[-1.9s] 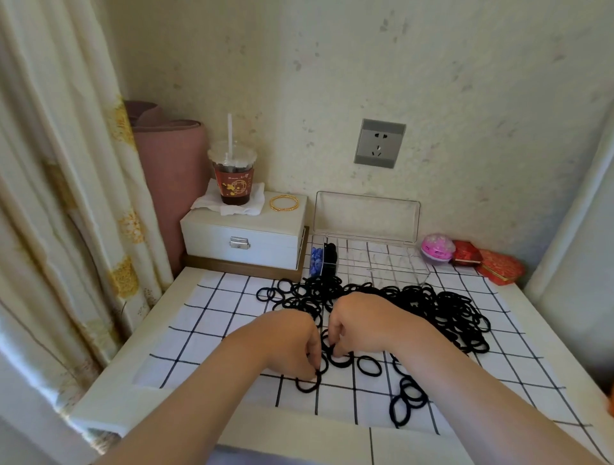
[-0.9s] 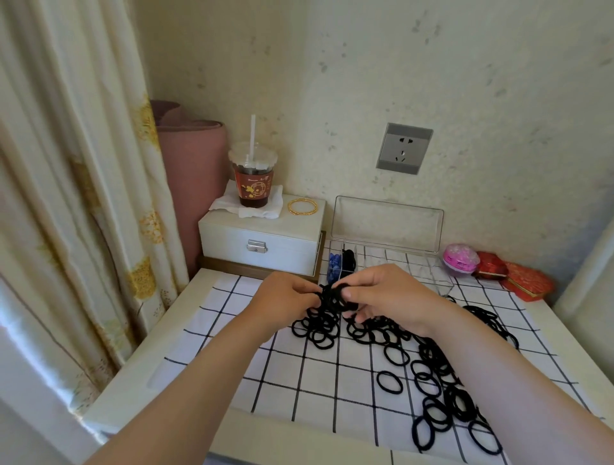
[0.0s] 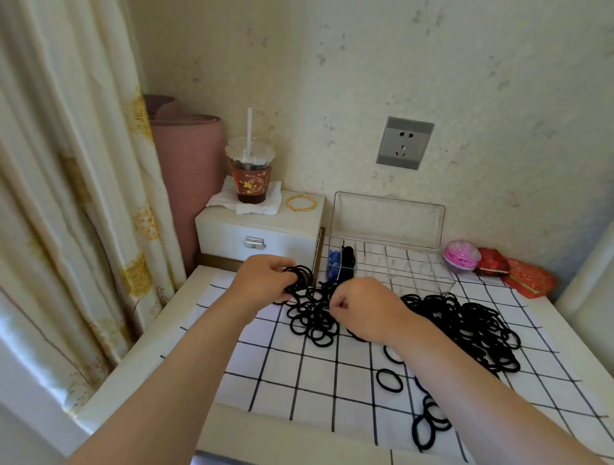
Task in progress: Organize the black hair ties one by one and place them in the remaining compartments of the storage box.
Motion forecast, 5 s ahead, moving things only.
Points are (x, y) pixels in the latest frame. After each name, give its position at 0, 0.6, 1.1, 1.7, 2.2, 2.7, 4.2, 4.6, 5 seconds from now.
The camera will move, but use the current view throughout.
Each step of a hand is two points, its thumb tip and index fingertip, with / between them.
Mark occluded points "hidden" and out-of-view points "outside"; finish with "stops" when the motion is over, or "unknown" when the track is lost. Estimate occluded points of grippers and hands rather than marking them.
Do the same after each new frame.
bunch of black hair ties: (298, 280) (306, 283) (327, 290) (344, 290) (345, 285) (360, 286) (359, 277) (362, 271) (362, 271)
left hand: (295, 278)/(295, 262) (302, 277)/(303, 264) (319, 283)/(324, 271) (347, 285)/(349, 280) (341, 280)/(343, 270) (353, 270)/(354, 270) (352, 282)/(350, 268) (354, 272)/(357, 253) (374, 306)/(387, 289)
right hand: (334, 306)/(335, 316) (323, 328)/(338, 327) (340, 290)/(332, 291) (346, 287)/(343, 293) (343, 277)/(340, 274) (355, 279)/(351, 281) (363, 259)/(357, 263) (380, 262)/(364, 253) (407, 299)/(384, 296)

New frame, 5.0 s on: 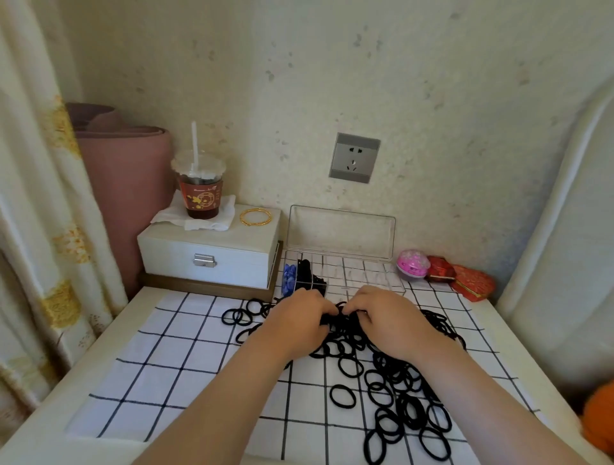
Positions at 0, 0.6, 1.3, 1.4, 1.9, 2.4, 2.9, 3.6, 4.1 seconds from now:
bunch of black hair ties: hidden (348, 329) (362, 298) (361, 300) (334, 308) (333, 300) (339, 305) (339, 302) (351, 306)
left hand: (328, 320)/(341, 302) (340, 329)/(345, 312) (359, 298)/(358, 289) (358, 303)/(358, 293) (332, 297)/(336, 303) (335, 292)/(335, 295) (336, 298)/(338, 291) (340, 302)/(338, 297) (349, 300)/(361, 299)
right hand: (360, 311)/(339, 308) (366, 341)/(354, 331) (353, 295)/(352, 304) (352, 291)/(353, 308) (368, 335)/(378, 336) (363, 336)/(368, 339) (356, 296)/(346, 296) (357, 282)/(354, 283) (346, 295)/(344, 276)

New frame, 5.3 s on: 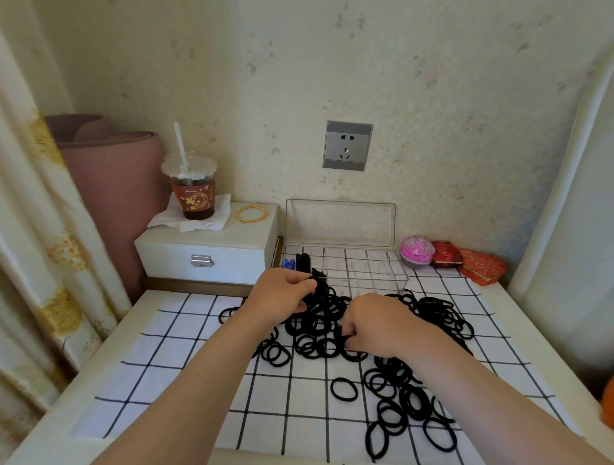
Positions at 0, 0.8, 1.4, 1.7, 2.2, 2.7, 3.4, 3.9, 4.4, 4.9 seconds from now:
bunch of black hair ties: (315, 290) (320, 290) (341, 291) (341, 293) (338, 292) (337, 293) (319, 260) (318, 259) (313, 265) (318, 264)
left hand: (313, 278)/(314, 272) (317, 280)/(319, 273) (334, 275)/(347, 284) (337, 288)/(343, 280) (335, 280)/(340, 274) (322, 277)/(328, 278) (297, 291)/(300, 262) (298, 289)/(301, 269) (303, 288)/(301, 276) (303, 286)/(301, 271)
right hand: (349, 340)/(350, 339) (355, 288)/(351, 301) (343, 286)/(342, 297) (341, 287)/(340, 297) (338, 289)/(331, 289) (330, 284)/(327, 283) (317, 256)/(325, 263) (312, 255)/(317, 254) (314, 260)/(328, 278) (332, 254)/(321, 245)

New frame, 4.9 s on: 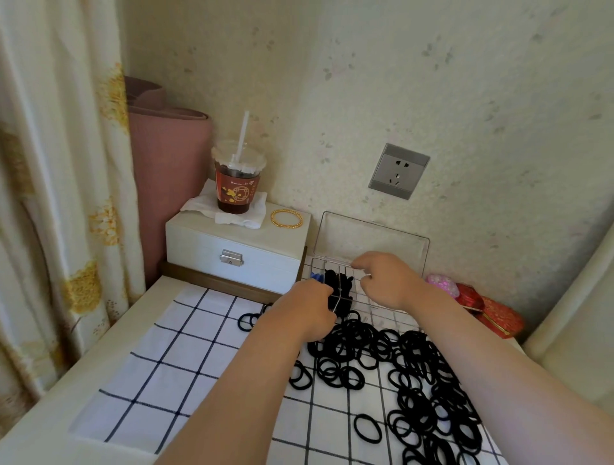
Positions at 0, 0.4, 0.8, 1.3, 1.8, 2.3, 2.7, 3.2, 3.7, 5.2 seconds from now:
bunch of black hair ties: hidden hidden hidden hidden (344, 353) (340, 354) (345, 328) (341, 325) (348, 328) (360, 328)
left hand: (334, 306)/(330, 289) (336, 308)/(332, 292) (305, 308)/(299, 284) (328, 377)/(325, 334) (318, 333)/(323, 334) (327, 351)/(320, 353) (329, 321)/(331, 313) (343, 331)/(348, 319) (350, 322)/(355, 318) (365, 318)/(370, 318)
right hand: (366, 278)/(352, 265) (350, 296)/(344, 304) (346, 329)/(329, 313) (350, 371)/(334, 349) (350, 352)/(335, 335) (352, 357)/(354, 358) (355, 328)/(354, 334) (340, 326)/(336, 326) (347, 325)/(348, 328) (361, 319)/(361, 317)

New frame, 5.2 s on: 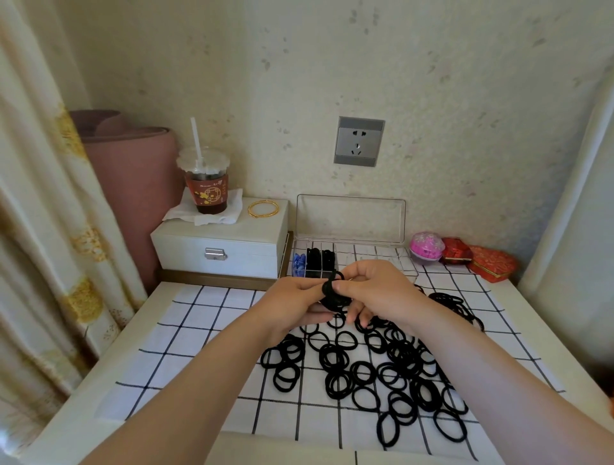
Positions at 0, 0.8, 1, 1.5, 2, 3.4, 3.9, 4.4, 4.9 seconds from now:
bunch of black hair ties: (335, 293) (340, 291) (341, 284) (353, 258) (344, 258) (344, 267) stops
bunch of black hair ties: hidden hidden hidden hidden hidden hidden (359, 307) (355, 310) (349, 292)
left hand: (336, 283)/(343, 283) (337, 287)/(336, 279) (339, 281)/(338, 272) (322, 275)/(326, 254) (316, 288)/(321, 255) (318, 276)/(328, 258) (341, 315)/(348, 306) (344, 298)/(352, 280) (349, 289)/(353, 286)
right hand: (332, 285)/(334, 283) (338, 295)/(332, 291) (337, 278)/(334, 282) (347, 250)/(349, 257) (338, 256)/(343, 261) (358, 261)/(342, 263) (361, 318)/(365, 308) (358, 315)/(367, 319) (352, 289)/(350, 290)

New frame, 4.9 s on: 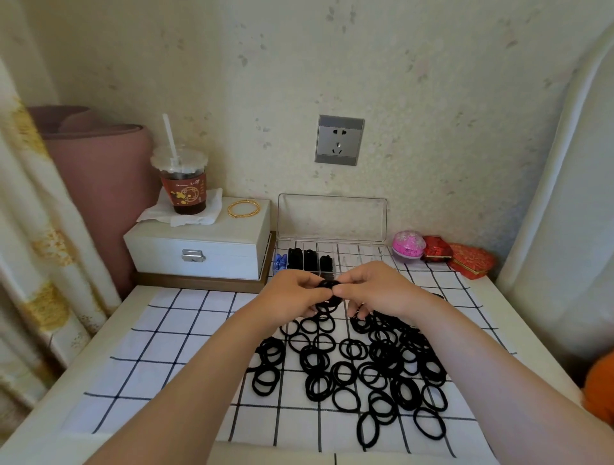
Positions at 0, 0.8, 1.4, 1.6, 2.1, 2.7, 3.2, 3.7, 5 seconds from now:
bunch of black hair ties: (329, 292) (321, 296) (326, 289) (328, 289) (323, 292) (331, 304) (333, 294) (331, 291) (323, 240)
left hand: (330, 289)/(333, 286) (326, 294)/(330, 283) (332, 288)/(325, 281) (328, 282)/(333, 281) (323, 289)/(327, 281) (334, 299)/(336, 291) (331, 293)/(331, 280) (335, 288)/(338, 278) (302, 285)/(302, 253)
right hand: (333, 289)/(330, 290) (354, 316)/(359, 319) (326, 286)/(326, 287) (330, 283)/(330, 284) (341, 293)/(335, 282) (375, 352)/(367, 348) (341, 288)/(340, 283) (331, 282)/(330, 279) (320, 237)/(322, 236)

